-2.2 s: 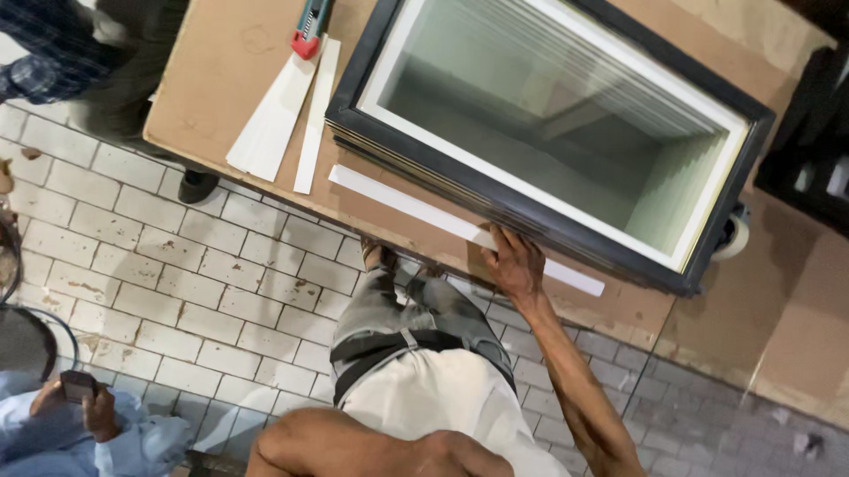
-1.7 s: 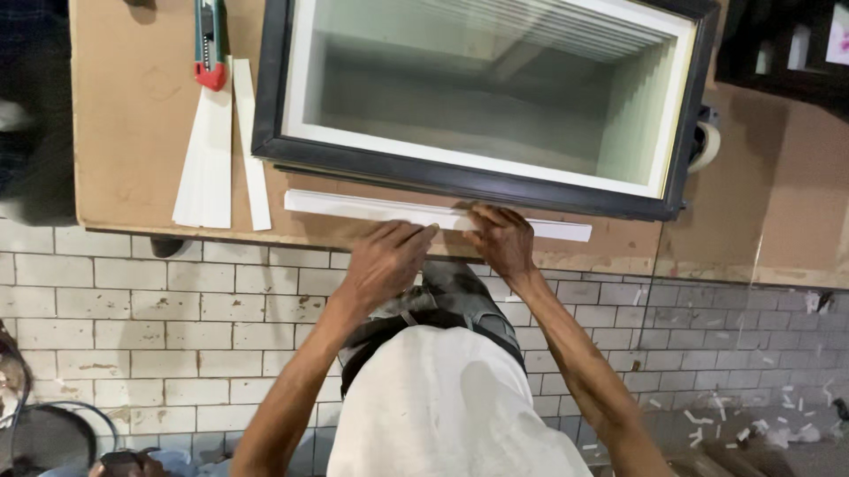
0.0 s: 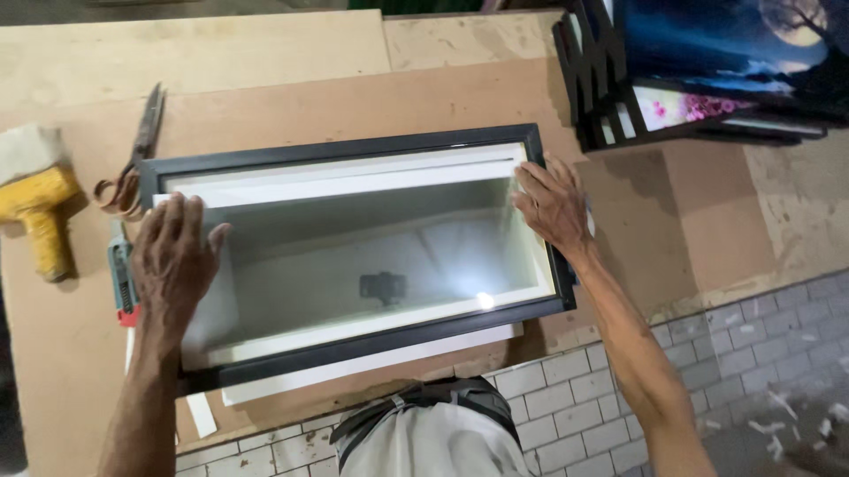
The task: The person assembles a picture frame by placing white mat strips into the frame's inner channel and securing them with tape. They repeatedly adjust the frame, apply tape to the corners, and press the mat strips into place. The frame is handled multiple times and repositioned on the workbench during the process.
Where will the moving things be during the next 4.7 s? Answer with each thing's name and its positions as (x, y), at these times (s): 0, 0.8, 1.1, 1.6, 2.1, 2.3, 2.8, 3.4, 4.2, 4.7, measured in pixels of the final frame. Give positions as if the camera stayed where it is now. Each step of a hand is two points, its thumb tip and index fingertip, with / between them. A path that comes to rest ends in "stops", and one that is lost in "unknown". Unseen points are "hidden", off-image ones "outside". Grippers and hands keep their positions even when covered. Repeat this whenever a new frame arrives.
long white mat strip: (338, 184) (350, 166) stops
long white mat strip: (371, 362) (371, 362) (371, 362) (378, 358) (379, 371) (384, 394) (375, 323) (364, 328) (378, 328) (378, 328)
short white mat strip: (200, 413) (200, 413) (200, 413) (200, 413) (200, 413) (200, 413) (200, 413) (200, 413) (200, 413) (187, 355)
left hand: (225, 230)/(197, 203) (344, 400)/(349, 385) (369, 378)/(365, 353) (368, 367)/(367, 350) (360, 375)/(365, 367) (337, 402)/(343, 392) (243, 349)/(231, 332) (227, 381)/(197, 363) (192, 399)/(166, 403) (241, 379)/(227, 378)
right hand: (516, 198)/(519, 174) (495, 375)/(491, 358) (493, 345)/(491, 320) (497, 336)/(493, 321) (506, 350)/(501, 345) (528, 368)/(524, 359) (538, 290)/(532, 277) (541, 323)/(559, 287) (462, 383)/(459, 361) (379, 411)/(371, 390)

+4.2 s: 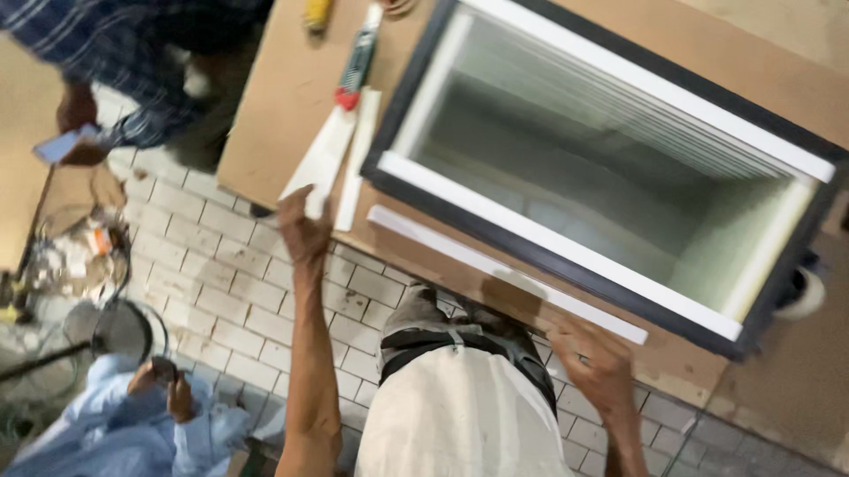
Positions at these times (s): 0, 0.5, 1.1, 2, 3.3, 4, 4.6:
short white mat strip: (358, 160) (397, 155) (379, 146) (379, 146) (722, 246) (767, 255) (773, 258)
left hand: (335, 196)/(317, 185) (369, 209)/(360, 200) (364, 199)/(358, 186) (367, 199)/(361, 192) (631, 288)/(625, 269) (697, 250)/(727, 211) (705, 245)/(738, 210)
right hand: (550, 343)/(560, 324) (468, 311)/(471, 290) (429, 310)/(432, 292) (421, 310)/(420, 294) (713, 378)/(709, 371) (737, 349)/(743, 341) (709, 326)/(700, 323)

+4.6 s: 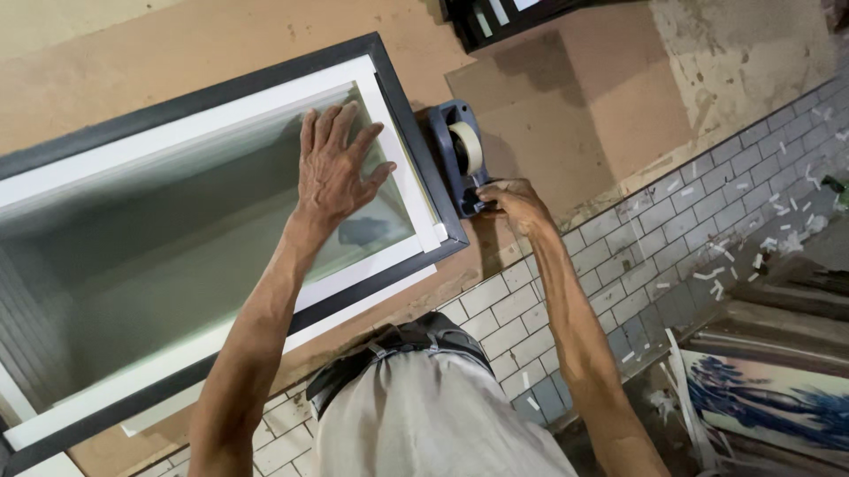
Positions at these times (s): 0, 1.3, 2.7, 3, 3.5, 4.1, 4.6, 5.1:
small piece of masking tape: hidden (497, 229) (444, 213) (447, 198) (427, 148) (378, 74) (372, 76) (372, 78)
left hand: (391, 169)/(378, 127) (383, 168)/(370, 125) (456, 221)/(451, 202) (444, 205)/(438, 198) (417, 169)/(402, 142) (381, 118)/(374, 76) (394, 120)/(351, 84) (392, 120)/(351, 83)
right hand: (483, 191)/(479, 192) (495, 246)/(495, 236) (469, 241)/(451, 213) (477, 203)/(466, 159) (440, 146)/(435, 137) (405, 63)/(394, 52) (397, 64)/(369, 65) (397, 60)/(374, 66)

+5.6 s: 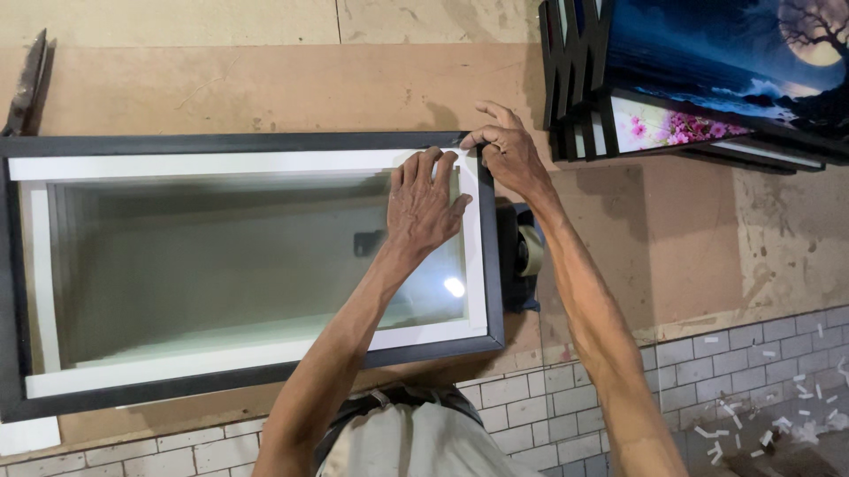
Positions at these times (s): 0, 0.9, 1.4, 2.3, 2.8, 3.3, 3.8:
small piece of masking tape: hidden hidden hidden hidden hidden (514, 308) (525, 343)
left hand: (468, 201)/(452, 156) (466, 200)/(459, 155) (465, 196)/(457, 144) (465, 187)/(457, 111) (454, 318)/(465, 302) (446, 327)/(464, 308) (445, 322)/(466, 300)
right hand: (494, 150)/(468, 146) (494, 152)/(475, 129) (559, 211)/(562, 184) (517, 280)/(511, 274) (524, 296)/(523, 292) (515, 305)/(517, 297) (535, 344)/(534, 332)

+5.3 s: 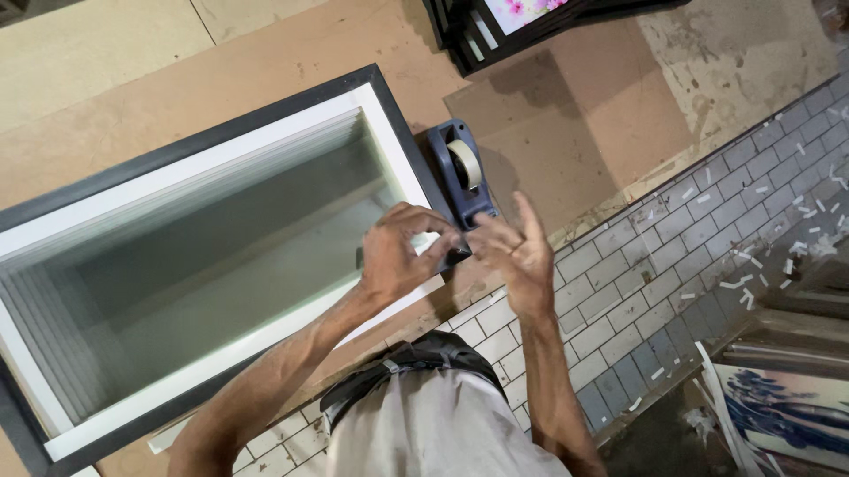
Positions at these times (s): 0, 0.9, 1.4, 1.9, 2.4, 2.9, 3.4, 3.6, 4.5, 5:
small piece of masking tape: (464, 236) (440, 234) (447, 258) (448, 256) (447, 255) (445, 251) (446, 252) (445, 251) hidden hidden
left hand: (453, 238)/(450, 234) (434, 222)/(434, 217) (420, 259)/(429, 245) (427, 261)/(441, 228) (425, 263)/(440, 223) (426, 262)/(444, 225) (423, 261)/(446, 241) (423, 258)/(446, 249) (436, 247)/(442, 239) (433, 252)/(434, 236)
right hand: (483, 253)/(508, 200) (456, 236)/(451, 232) (467, 275)/(460, 267) (469, 276)/(458, 266) (470, 276)/(459, 266) (468, 273)/(454, 263) (470, 269)/(456, 263) (470, 269)/(457, 263) (517, 310)/(508, 299) (522, 304)/(514, 294)

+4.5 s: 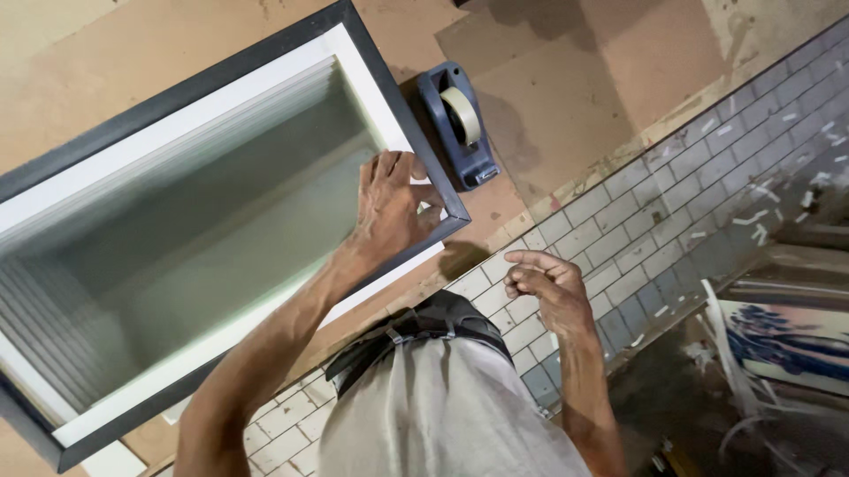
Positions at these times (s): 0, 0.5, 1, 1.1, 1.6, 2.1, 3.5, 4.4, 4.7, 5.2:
short white mat strip: hidden hidden hidden hidden hidden hidden (91, 428) (91, 428) (100, 418) (89, 447)
left hand: (433, 212)/(440, 203) (430, 217)/(431, 200) (455, 217)/(432, 191) (464, 224)/(433, 194) (468, 226)/(434, 192) (466, 227)/(431, 195) (83, 396)/(3, 410) (127, 446)/(66, 455) (120, 440)/(54, 448) (123, 436)/(62, 434)
right hand: (521, 273)/(512, 260) (526, 266)/(518, 255) (480, 153)/(475, 152) (478, 155)/(473, 153) (489, 173)/(488, 168) (493, 170)/(494, 160) (292, 342)/(279, 254) (165, 422)/(156, 377) (179, 414)/(181, 385) (181, 447)/(190, 422)

